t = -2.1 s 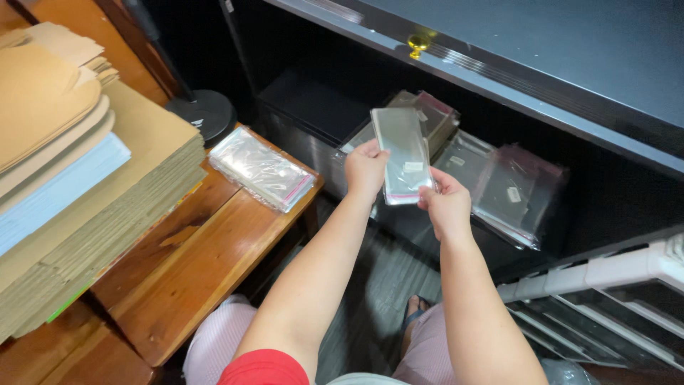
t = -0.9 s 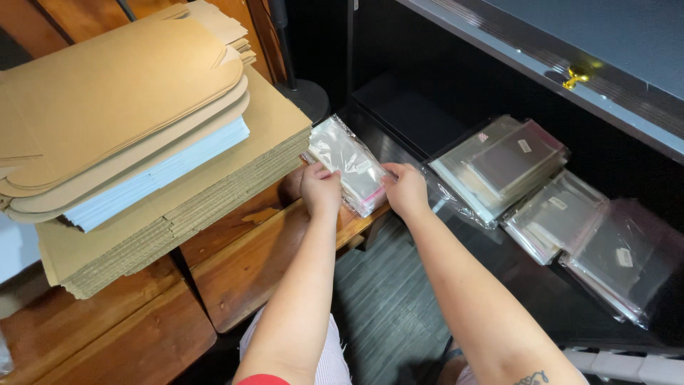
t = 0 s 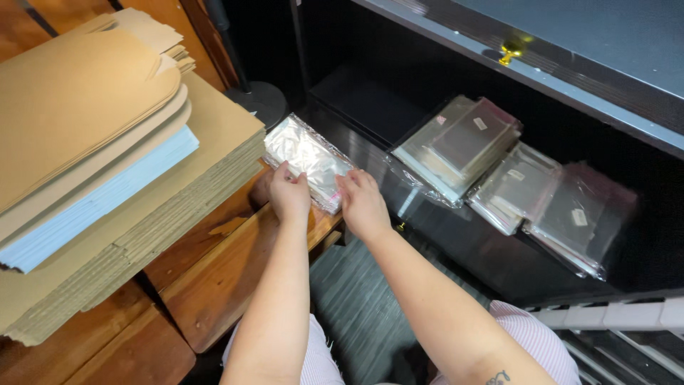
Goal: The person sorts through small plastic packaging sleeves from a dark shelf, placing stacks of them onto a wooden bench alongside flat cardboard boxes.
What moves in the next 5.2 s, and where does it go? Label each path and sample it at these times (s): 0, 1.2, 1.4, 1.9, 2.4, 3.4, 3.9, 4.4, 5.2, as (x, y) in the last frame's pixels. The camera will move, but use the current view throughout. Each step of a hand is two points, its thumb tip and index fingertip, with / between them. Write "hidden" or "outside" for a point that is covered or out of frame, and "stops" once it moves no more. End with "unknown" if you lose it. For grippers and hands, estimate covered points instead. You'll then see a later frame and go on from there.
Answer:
narrow clear sleeve pack with pink strip: (473, 134) (473, 134) (473, 134) (480, 136) (474, 143) (441, 158) (331, 133) (307, 156) (304, 156)
left hand: (306, 177)/(286, 165) (427, 173)/(419, 165) (438, 183)/(432, 177) (441, 183)/(438, 177) (454, 163)/(436, 161) (428, 166)/(414, 146) (324, 150)/(300, 136) (304, 172)/(282, 161) (308, 176)/(289, 161)
right hand: (341, 191)/(337, 180) (451, 175)/(459, 162) (451, 175)/(458, 164) (454, 175)/(462, 158) (469, 180)/(467, 174) (468, 196)/(475, 181) (378, 157)/(379, 149) (349, 168)/(348, 160) (337, 185)/(333, 176)

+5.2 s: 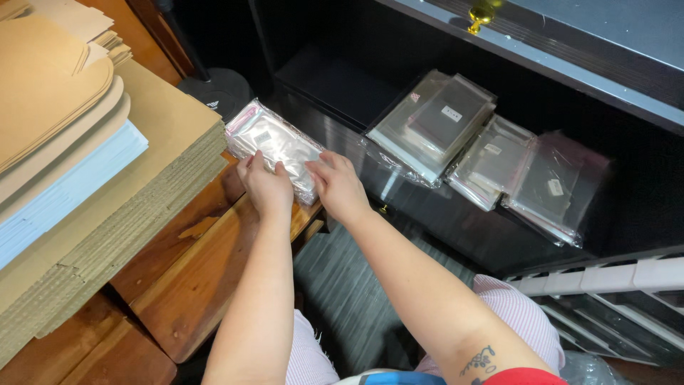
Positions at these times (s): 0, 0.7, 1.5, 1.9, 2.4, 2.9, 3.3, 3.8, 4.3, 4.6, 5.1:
narrow clear sleeve pack with white label: (492, 158) (492, 158) (492, 158) (493, 162) (456, 185) (438, 203) (434, 207) (433, 208) (418, 197) (328, 132) (284, 137)
left hand: (281, 168)/(260, 155) (316, 156)/(301, 142) (462, 194)/(459, 192) (472, 178)/(461, 182) (440, 194)/(435, 176) (411, 214)/(409, 197) (404, 220)/(404, 201) (400, 224)/(400, 207) (394, 207)/(387, 197) (313, 153)/(304, 146) (291, 156)/(276, 156)
right hand: (312, 177)/(307, 167) (435, 167)/(437, 157) (464, 199)/(467, 197) (481, 199)/(479, 192) (473, 201)/(482, 196) (451, 214)/(468, 212) (446, 220)/(457, 214) (441, 222)/(451, 215) (430, 216)/(436, 194) (362, 169)/(361, 149) (323, 142)/(318, 131)

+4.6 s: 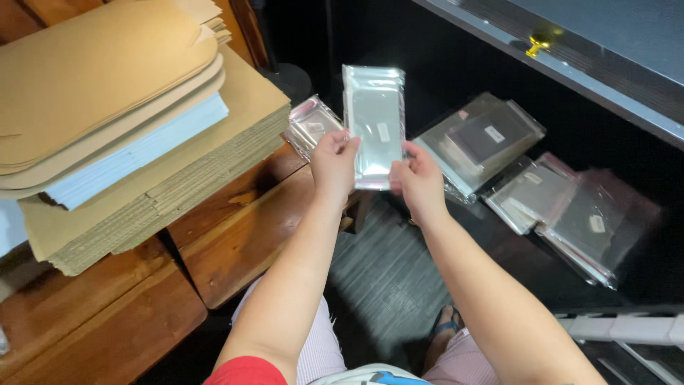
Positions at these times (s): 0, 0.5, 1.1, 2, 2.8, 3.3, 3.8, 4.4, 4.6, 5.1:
narrow clear sleeve pack with white label: (374, 126) (332, 128) (333, 135) (337, 136) (326, 137) (326, 137) (326, 137) (326, 137) (326, 137) hidden
narrow clear sleeve pack with pink strip: (530, 191) (530, 191) (530, 191) (530, 191) (528, 189) (526, 181) (514, 160) (427, 118) (379, 112) (328, 115)
left hand: (358, 140)/(350, 134) (336, 144)/(323, 142) (334, 152)/(315, 139) (339, 154)/(325, 138) (499, 211)/(485, 209) (510, 192)/(498, 186) (491, 182)/(488, 158) (404, 163)/(396, 151) (369, 160)/(359, 149) (338, 151)/(326, 143)
right hand: (399, 163)/(402, 145) (367, 137)/(365, 127) (366, 145)/(361, 133) (385, 149)/(382, 140) (522, 216)/(516, 224) (514, 209)/(513, 211) (484, 192)/(492, 185) (437, 171)/(445, 159) (405, 159)/(410, 151) (370, 136)/(371, 128)

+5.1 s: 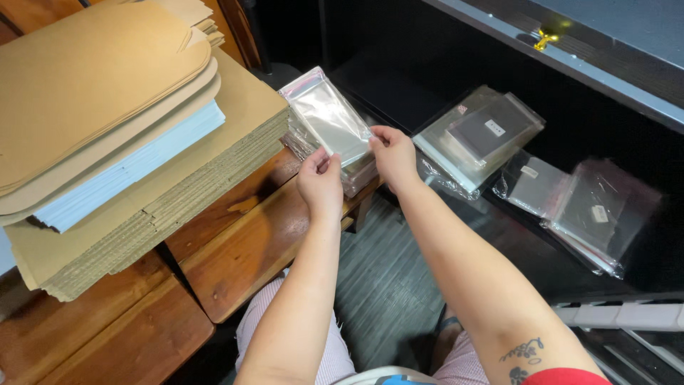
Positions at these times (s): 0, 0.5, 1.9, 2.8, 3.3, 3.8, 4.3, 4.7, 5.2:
narrow clear sleeve pack with pink strip: (326, 118) (330, 133) (332, 146) stops
narrow clear sleeve pack with pink strip: (594, 206) (594, 206) (594, 206) (597, 209) (598, 189) (486, 132) (476, 137) stops
wide clear sleeve pack with pink strip: hidden hidden hidden hidden (664, 217) (664, 217) (664, 217) (664, 217) (647, 226)
left hand: (340, 156)/(326, 147) (350, 163)/(333, 159) (351, 171)/(335, 157) (566, 227)/(553, 221) (560, 206)/(557, 196) (462, 151)/(455, 143) (511, 183)/(506, 177) (548, 229)/(539, 210) (565, 243)/(554, 223)
right hand: (372, 137)/(372, 130) (375, 142)/(371, 136) (401, 155)/(398, 146) (593, 240)/(605, 243) (591, 225)/(596, 214) (490, 161)/(497, 154) (559, 198)/(571, 188) (591, 255)/(610, 249) (593, 266)/(602, 257)

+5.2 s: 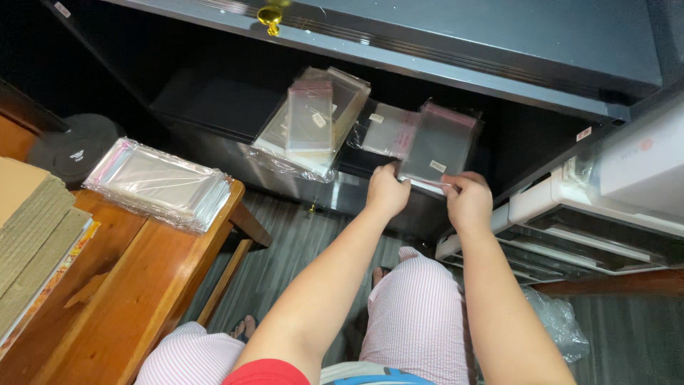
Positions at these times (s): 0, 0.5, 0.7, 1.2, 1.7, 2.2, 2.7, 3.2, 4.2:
wide clear sleeve pack with pink strip: (438, 147) (441, 173) (436, 184) (336, 224) (69, 309) (76, 309) (97, 300) stops
wide clear sleeve pack with pink strip: hidden (443, 141) (443, 141) (443, 141) (443, 141) (443, 141) (443, 141) (443, 141) (434, 156)
left hand: (407, 182)/(397, 168) (414, 190)/(406, 181) (411, 193)/(402, 180) (300, 221)/(309, 201) (67, 294)/(63, 288) (65, 319)/(51, 315) (71, 323)/(61, 318) (112, 289)/(94, 283) (410, 184)/(405, 192)
right hand: (442, 190)/(446, 180) (462, 189)/(466, 192) (463, 191)/(464, 189) (398, 197)/(408, 174) (185, 244)/(186, 220) (166, 249)/(162, 243) (172, 258)/(168, 260) (249, 206)/(246, 200) (420, 191)/(422, 192)

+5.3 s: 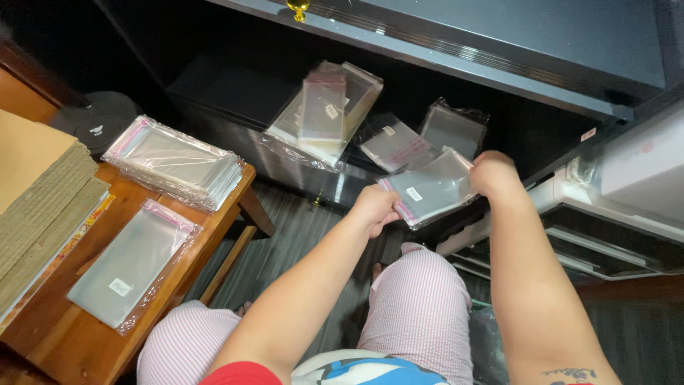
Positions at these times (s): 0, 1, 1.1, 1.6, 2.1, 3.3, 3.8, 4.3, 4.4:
wide clear sleeve pack with pink strip: (432, 187) (144, 246) (128, 256) (123, 260) (130, 260) (125, 269) stops
wide clear sleeve pack with white label: (454, 130) (454, 130) (454, 130) (454, 130) (454, 130) (437, 155) (423, 189) (414, 196) (417, 201)
left hand: (404, 199)/(395, 188) (98, 280)/(94, 272) (86, 291)/(79, 286) (82, 304)/(69, 297) (93, 302)/(66, 300) (417, 208)/(418, 209) (395, 199)/(386, 195) (380, 203)/(375, 197) (381, 208)/(377, 201)
right hand: (472, 172)/(474, 168) (204, 223)/(201, 201) (186, 227)/(183, 207) (188, 228)/(181, 221) (206, 229)/(198, 219) (447, 202)/(454, 195) (454, 203)/(470, 198) (461, 217)/(462, 214) (466, 220)/(467, 217)

